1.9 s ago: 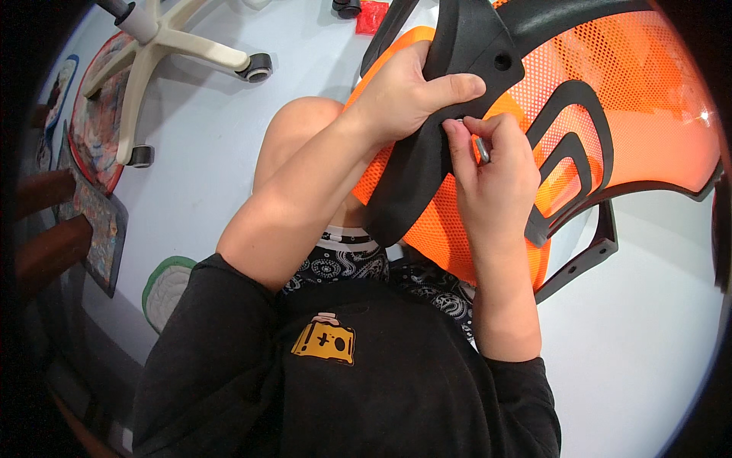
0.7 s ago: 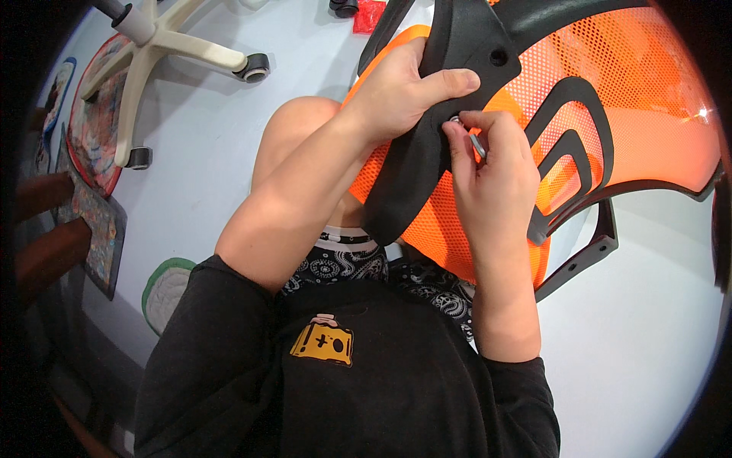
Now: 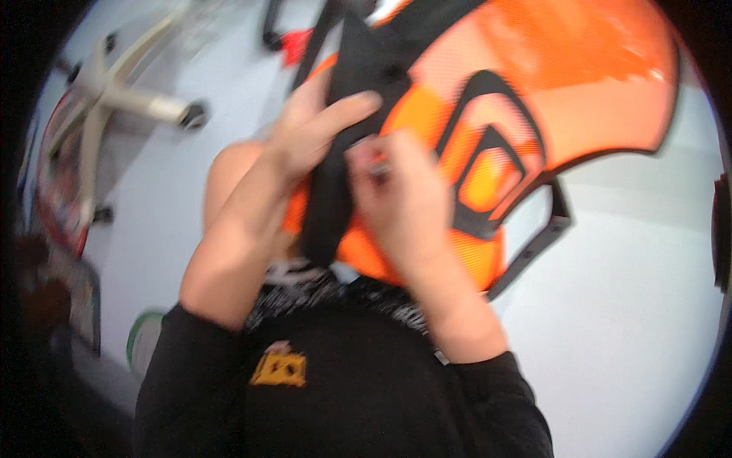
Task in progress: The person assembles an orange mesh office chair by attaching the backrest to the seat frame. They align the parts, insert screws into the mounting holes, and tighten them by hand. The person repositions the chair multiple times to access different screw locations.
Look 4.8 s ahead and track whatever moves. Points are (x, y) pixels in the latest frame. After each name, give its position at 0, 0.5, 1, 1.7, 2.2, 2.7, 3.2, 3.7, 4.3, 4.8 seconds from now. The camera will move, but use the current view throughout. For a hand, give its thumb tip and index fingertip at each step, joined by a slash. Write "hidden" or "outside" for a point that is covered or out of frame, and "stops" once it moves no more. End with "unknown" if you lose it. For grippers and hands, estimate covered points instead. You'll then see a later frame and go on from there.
orange mesh chair backrest: (538, 86) (537, 72) (533, 66) (528, 60) (526, 56) (533, 60) (529, 59) stops
orange chair seat with black armrests: (400, 183) (397, 179) (385, 181) (384, 180) (380, 181) (386, 182) (382, 185) stops
silver hex key: (379, 169) (392, 159) (381, 151) (371, 146) (365, 144) (361, 143) (360, 143) (383, 166) (340, 158) (388, 148)
left hand: (372, 102)/(380, 72) (369, 103)/(374, 74) (373, 101)/(379, 69) (377, 97)/(383, 70) (379, 94)/(378, 73) (380, 101)/(368, 78) (376, 101)/(375, 75) (382, 98)/(383, 68) (370, 87)/(372, 75) (361, 86)/(371, 72)
right hand: (354, 156)/(372, 155) (398, 168)/(391, 152) (385, 151)/(396, 138) (381, 143)/(392, 135) (387, 134)/(386, 127) (380, 129)/(373, 122) (377, 134)/(354, 124) (389, 198)/(386, 165) (323, 165)/(341, 131) (397, 150)/(405, 144)

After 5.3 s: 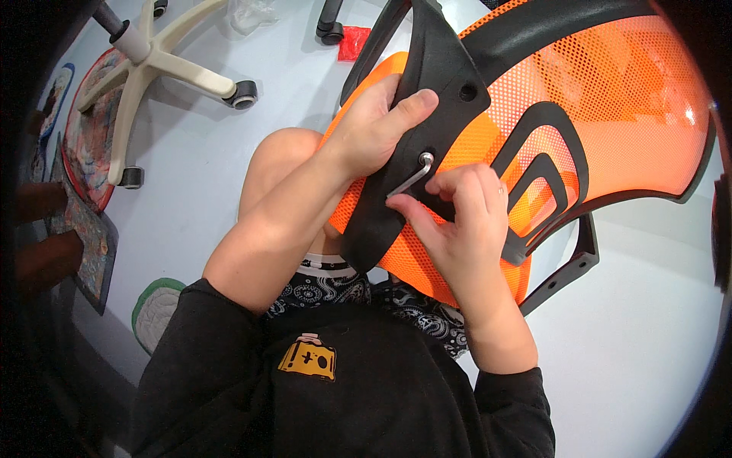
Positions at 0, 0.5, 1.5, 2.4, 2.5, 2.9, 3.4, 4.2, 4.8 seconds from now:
orange mesh chair backrest: (589, 109) (592, 115) (591, 113) (598, 112) (594, 105) (580, 105) (590, 104) (603, 105) (602, 101)
orange chair seat with black armrests: (435, 197) (438, 199) (437, 201) (438, 197) (435, 195) (432, 193) (458, 176) (472, 173) (464, 173)
silver hex key: (411, 180) (387, 160) hidden (440, 168) (438, 167) (436, 172) (422, 188) (413, 194) (418, 195)
silver screw: (427, 159) hidden hidden (434, 161) (431, 160) (434, 162) (421, 169) stops
left hand: (429, 94)/(438, 84) (429, 88)/(437, 95) (436, 101)/(441, 93) (436, 100)/(444, 91) (433, 98)/(442, 87) (439, 102)/(446, 91) (427, 108)/(430, 95) (422, 116)/(428, 98) (422, 115)/(427, 95)
right hand: (399, 204)/(422, 175) (390, 165)/(393, 143) (440, 131)/(440, 114) (454, 171)/(457, 150) (447, 163)/(461, 151) (415, 186)/(442, 201) (425, 225)/(433, 188) (416, 231)/(404, 210) (409, 211)/(426, 205)

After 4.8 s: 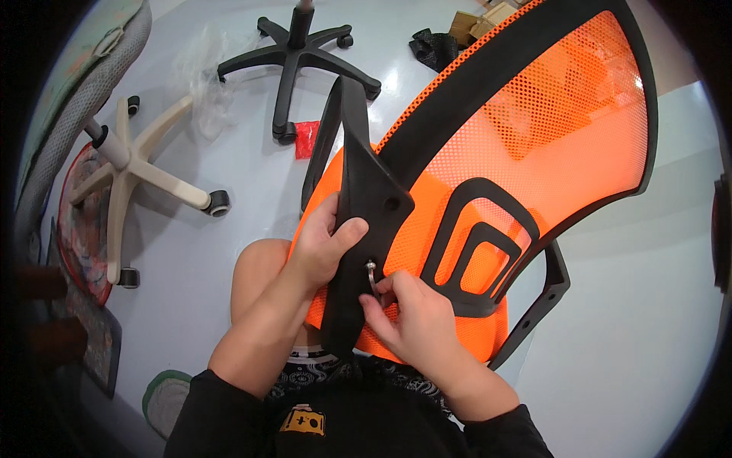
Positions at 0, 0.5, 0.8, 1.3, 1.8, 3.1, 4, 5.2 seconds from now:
orange chair seat with black armrests: (409, 258) (416, 264) (439, 276) (444, 266) (447, 274) (451, 274) (457, 276) (452, 274)
silver hex key: (374, 285) (568, 242) (581, 225) (563, 225) (568, 229) (569, 232) (574, 235) (579, 237)
silver screw: (371, 266) (364, 267) (350, 261) (346, 254) (346, 255) (356, 256) (358, 256) (351, 253)
left hand: (362, 220)/(368, 194) (358, 223)/(364, 195) (348, 210)/(356, 182) (341, 214)/(351, 189) (323, 205)/(341, 190) (329, 219)/(344, 179) (327, 220)/(343, 187) (307, 205)/(330, 188)
right hand: (369, 300)/(382, 292) (576, 249)/(572, 230) (596, 220)/(589, 211) (568, 222)/(559, 224) (575, 224)/(564, 223) (574, 228)/(565, 229) (580, 234)/(570, 232) (581, 236)/(571, 235)

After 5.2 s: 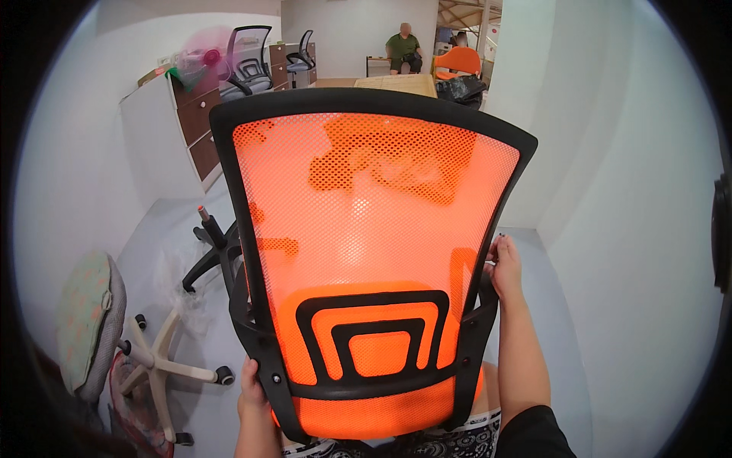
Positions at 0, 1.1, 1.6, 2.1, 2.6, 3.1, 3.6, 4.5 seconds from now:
orange mesh chair backrest: (368, 240) (388, 233) (377, 230) (375, 227) (375, 231) (374, 237) (365, 237) (395, 252)
orange chair seat with black armrests: (368, 361) (396, 363) (390, 364) (395, 366) (392, 367) (393, 365) (387, 368) (416, 378)
silver hex key: (500, 239) (482, 236) (472, 239) (480, 242) (482, 243) (485, 244) (487, 254) (497, 352)
left hand: (249, 359)/(265, 343) (473, 321)/(476, 286) (461, 334)/(466, 280) (449, 333)/(473, 279) (445, 333)/(479, 284) (447, 335)/(476, 289) (444, 332)/(480, 281) (461, 328)/(491, 277)
right hand: (501, 237)/(491, 244) (479, 237)/(469, 245) (472, 241)/(465, 244) (480, 242)/(473, 250) (484, 242)/(475, 247) (486, 244)/(478, 252) (490, 255)/(482, 263) (479, 349)/(482, 355)

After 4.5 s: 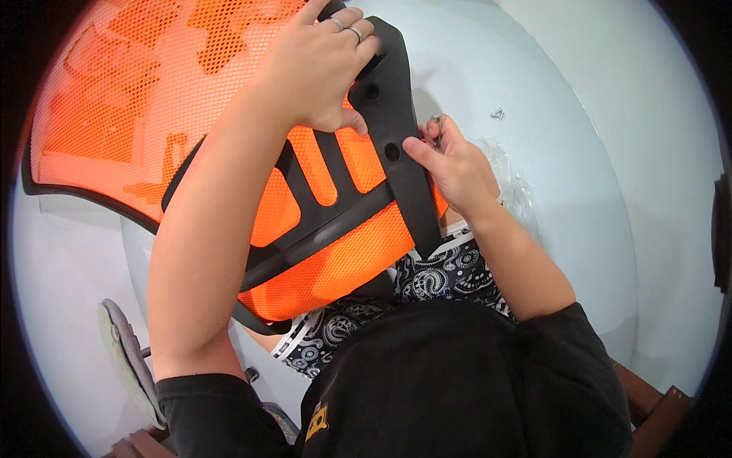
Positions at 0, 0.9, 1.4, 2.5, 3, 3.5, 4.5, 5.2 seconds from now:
orange mesh chair backrest: (189, 97) (199, 169) (204, 158) (210, 157) (212, 129) (193, 106) (201, 121) (196, 142)
orange chair seat with black armrests: (326, 212) (318, 230) (324, 223) (325, 233) (335, 220) (335, 208) (335, 214) (331, 223)
left hand: (356, 117)/(362, 31) (362, 113)/(352, 29) (363, 114)/(349, 28) (362, 105)/(338, 24) (361, 112)/(336, 29) (359, 116)/(338, 41) (356, 125)/(352, 50) (356, 121)/(338, 52)
right hand: (401, 133)/(417, 140) (411, 134)/(440, 139) (414, 135)/(440, 142) (410, 126)/(426, 133) (396, 138)/(418, 139) (393, 145)/(419, 146) (398, 144)/(424, 148) (405, 147)/(421, 153)

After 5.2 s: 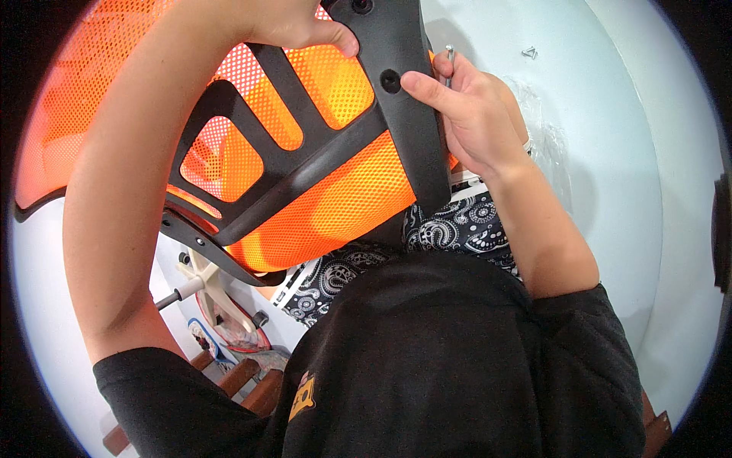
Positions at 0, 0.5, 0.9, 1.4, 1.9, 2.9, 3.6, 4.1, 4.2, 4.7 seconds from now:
orange mesh chair backrest: (154, 92) (162, 87) (163, 84) (162, 84) (161, 74) (161, 81) (163, 89) (172, 69) (171, 61) (156, 58)
orange chair seat with black armrests: (315, 160) (317, 160) (319, 157) (320, 159) (319, 156) (319, 158) (318, 160) (336, 149) (335, 144) (339, 130)
silver hex key: (450, 60) (454, 60) (458, 60) (459, 64) (459, 69) (456, 65) (458, 63) (578, 57) (586, 62) (537, 58)
silver screw: (200, 242) (203, 241) (202, 237) (200, 239) (200, 236) (203, 239) (201, 241) (203, 238) (201, 238) (193, 222)
left hand: (347, 40)/outside (357, 40)/outside (357, 37)/outside (351, 38)/outside (353, 51)/outside (373, 44)/outside (374, 46)/outside (367, 47)/outside (351, 48)/outside (351, 48)/outside
right hand: (408, 68)/(432, 77) (411, 67)/(437, 80) (415, 67)/(445, 80) (412, 72)/(446, 84) (410, 74)/(450, 88) (410, 72)/(444, 84) (416, 72)/(445, 79) (603, 52)/(580, 52) (598, 56)/(580, 53) (526, 66)/(526, 55)

